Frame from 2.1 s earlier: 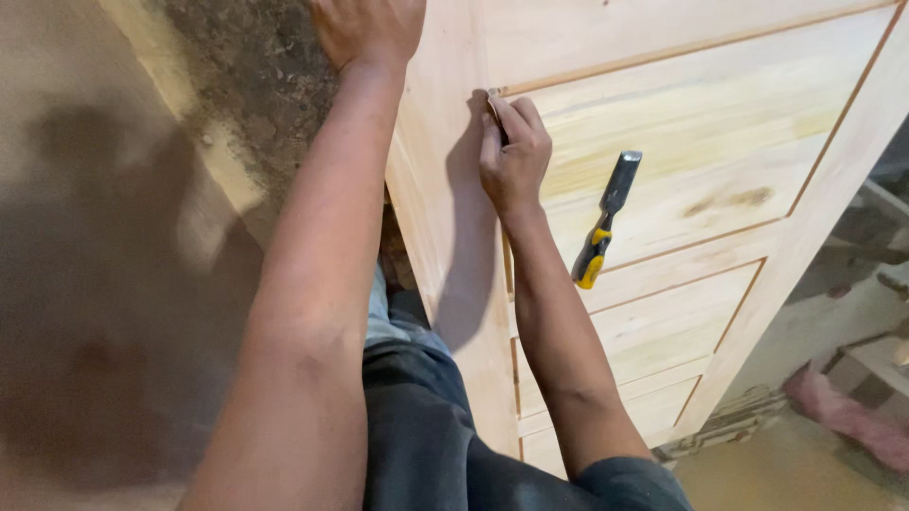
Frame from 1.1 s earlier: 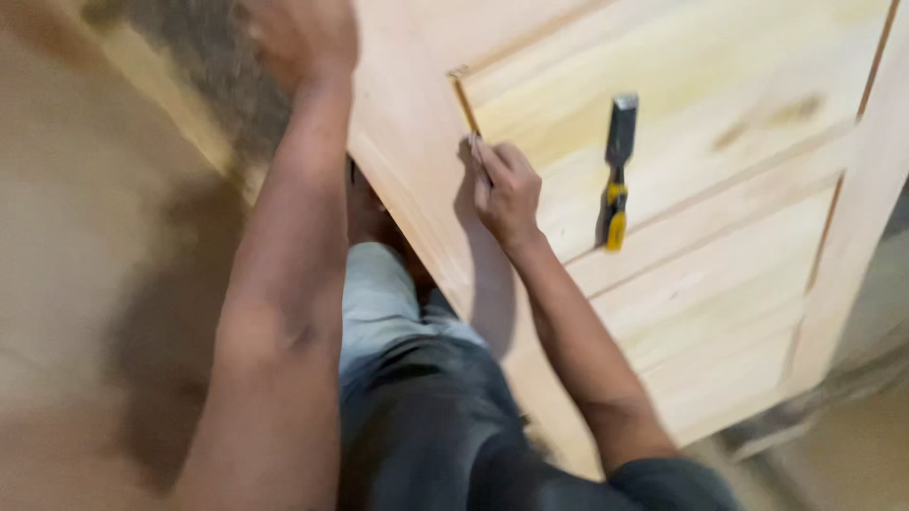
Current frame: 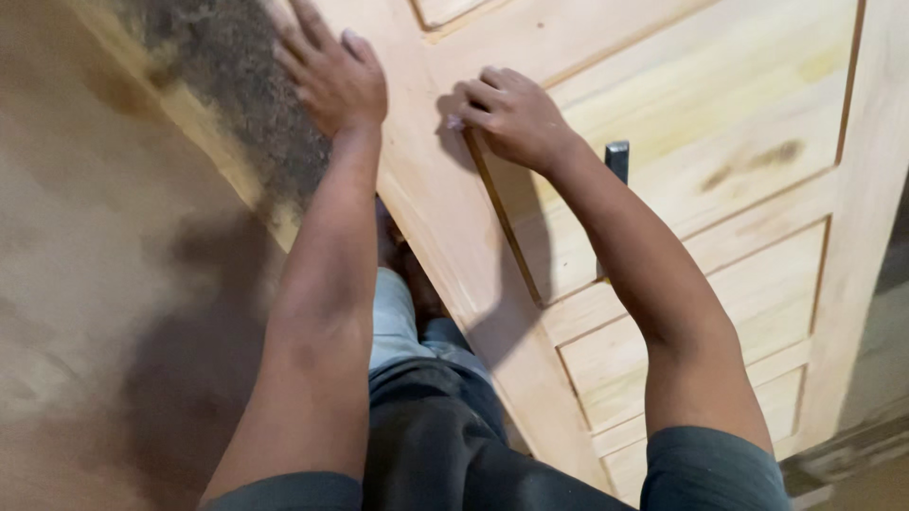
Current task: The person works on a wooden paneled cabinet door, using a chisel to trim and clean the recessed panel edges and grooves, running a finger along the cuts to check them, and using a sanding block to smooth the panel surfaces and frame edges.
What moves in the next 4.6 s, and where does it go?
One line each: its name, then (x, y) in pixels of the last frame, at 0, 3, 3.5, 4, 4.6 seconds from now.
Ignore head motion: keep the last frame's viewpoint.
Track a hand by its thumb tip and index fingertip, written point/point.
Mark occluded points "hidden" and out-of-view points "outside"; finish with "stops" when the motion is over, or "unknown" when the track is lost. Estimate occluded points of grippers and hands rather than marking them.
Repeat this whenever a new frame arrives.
reddish-brown sanding block: (472, 116) (503, 115) (520, 102) (479, 119) (487, 35)
right hand: (471, 120)/(465, 114) (510, 114)/(509, 110) (499, 108)/(496, 100) (490, 118)/(487, 106) (489, 42)/(491, 39)

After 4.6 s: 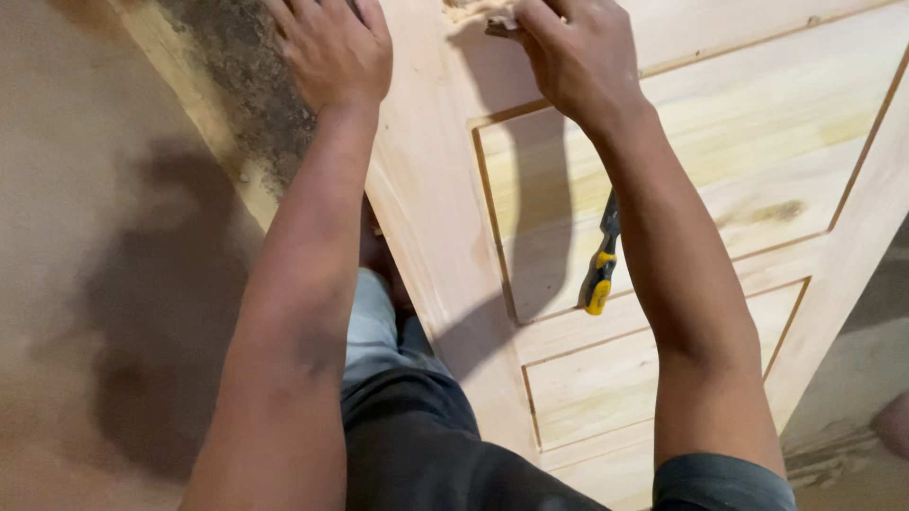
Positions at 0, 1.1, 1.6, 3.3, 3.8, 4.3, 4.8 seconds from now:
reddish-brown sanding block: (517, 24) outside outside outside outside outside outside
right hand: (518, 33)/(521, 30) (509, 11)/(514, 10) (511, 3)/outside (482, 12)/outside (486, 10)/outside (508, 3)/outside (488, 19)/outside

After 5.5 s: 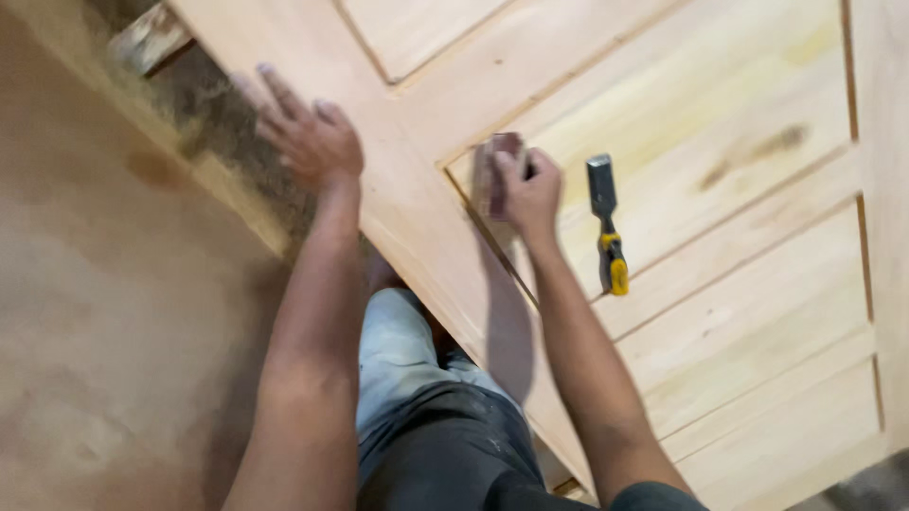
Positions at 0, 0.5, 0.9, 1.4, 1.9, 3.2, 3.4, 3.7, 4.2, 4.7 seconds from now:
chisel with yellow and black handle: (608, 229) (609, 237) (490, 273) (444, 267) (440, 188) (515, 75) (511, 82) (508, 84) (503, 92) (497, 109)
reddish-brown sanding block: (498, 175) (432, 145) (432, 145) (446, 152) (305, 19) hidden hidden hidden hidden hidden
left hand: (317, 106)/(256, 68) (321, 112)/(262, 76) (379, 188)/(364, 122) (421, 196)/(446, 156) (330, 89)/(309, 33) (485, 141)/(447, 95) (485, 142)/(446, 95) (488, 142)/(452, 96) (487, 145)/(453, 99) (485, 146)/(458, 106)
right hand: (505, 154)/(516, 167) (599, 240)/(620, 247) (498, 287)/(472, 288) (436, 308)/(461, 274) (433, 250)/(460, 219) (600, 80)/(576, 93) (605, 115)/(559, 103) (588, 103)/(560, 99) (565, 140)/(540, 108) (532, 151)/(526, 126)

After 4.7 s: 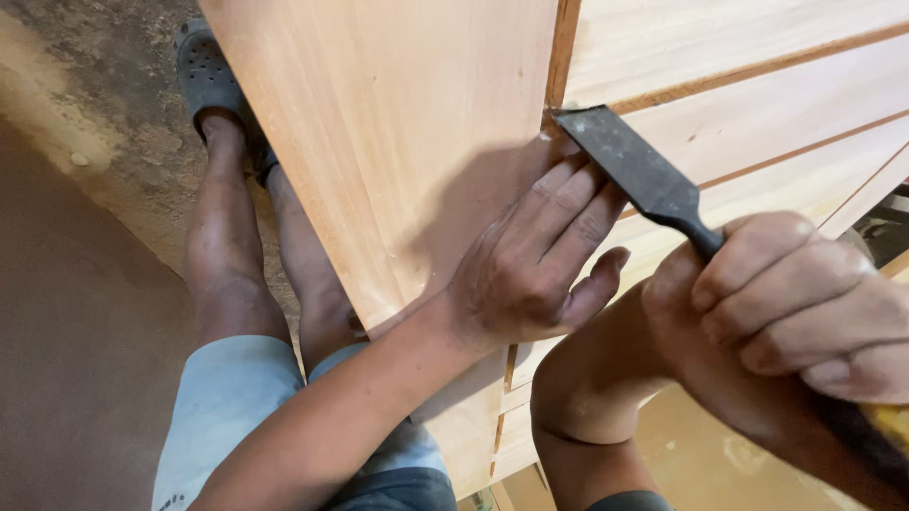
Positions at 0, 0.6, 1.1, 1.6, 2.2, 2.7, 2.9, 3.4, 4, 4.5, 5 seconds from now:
chisel with yellow and black handle: (717, 255) (685, 257) (688, 246) (668, 254) (766, 211) (756, 205) (741, 205) (749, 222) (708, 245) (867, 315) (635, 299)
left hand: (619, 251)/(621, 180) (604, 244)/(608, 184) (601, 244)/(605, 176) (594, 242)/(601, 184) (610, 243)/(620, 156) (613, 245)/(616, 156) (603, 238)/(614, 160) (610, 243)/(627, 165) (607, 248)/(618, 176) (454, 152)/(456, 71) outside
right hand: (908, 499)/(819, 370) (796, 420)/(768, 365) (893, 488)/(781, 345) (710, 373)/(735, 356) outside outside outside outside outside/(798, 346) outside (592, 267)/(619, 258)

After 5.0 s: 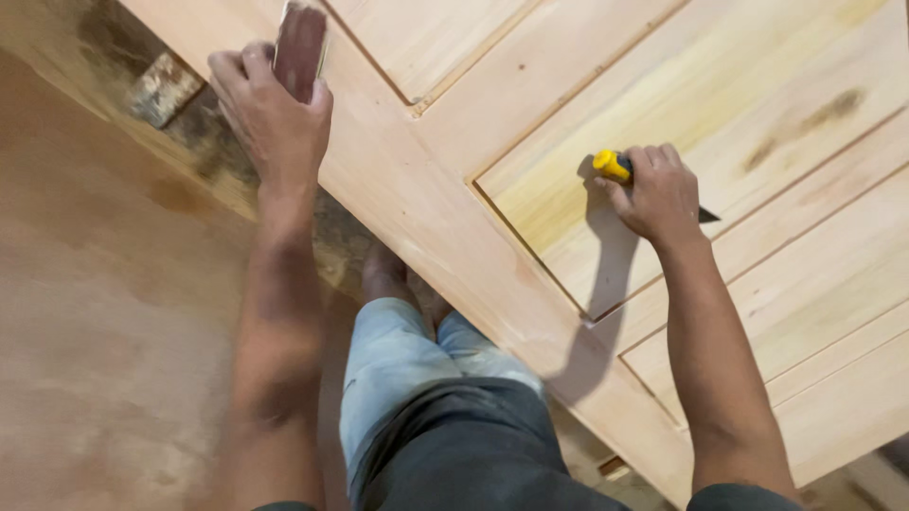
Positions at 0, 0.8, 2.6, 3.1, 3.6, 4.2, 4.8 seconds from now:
chisel with yellow and black handle: (653, 187) (645, 180) hidden hidden (759, 299) (696, 310) (711, 301)
reddish-brown sanding block: (300, 51) (514, 246) (630, 319) (696, 288) stops
left hand: (319, 89)/(271, 53) (415, 193)/(391, 158) (365, 137)/(342, 101) unknown
right hand: (596, 180)/(622, 161) (507, 248)/(510, 239) (648, 301)/(644, 315) unknown

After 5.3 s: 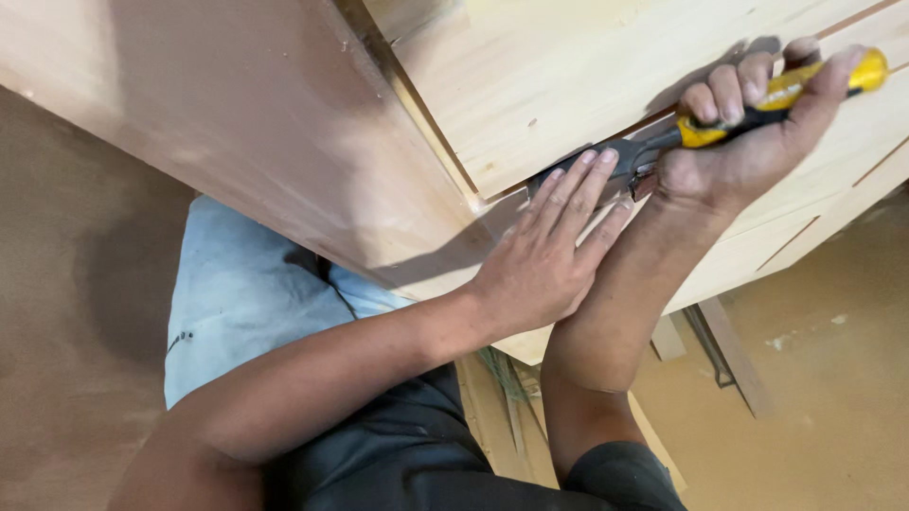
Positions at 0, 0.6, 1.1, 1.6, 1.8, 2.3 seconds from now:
chisel with yellow and black handle: (690, 132) (655, 135) (646, 136) (644, 140) (643, 146) (641, 149)
left hand: (591, 245)/(623, 193) (638, 131)/(685, 72) (627, 147)/(693, 99) (618, 152)/(688, 92) (611, 165)/(682, 91) (615, 168)/(682, 91)
right hand: (847, 75)/(793, 71) (752, 67)/(807, 61) (734, 74)/(807, 81) (726, 86)/(797, 89) (709, 97)/(780, 93) (706, 100)/(778, 102)

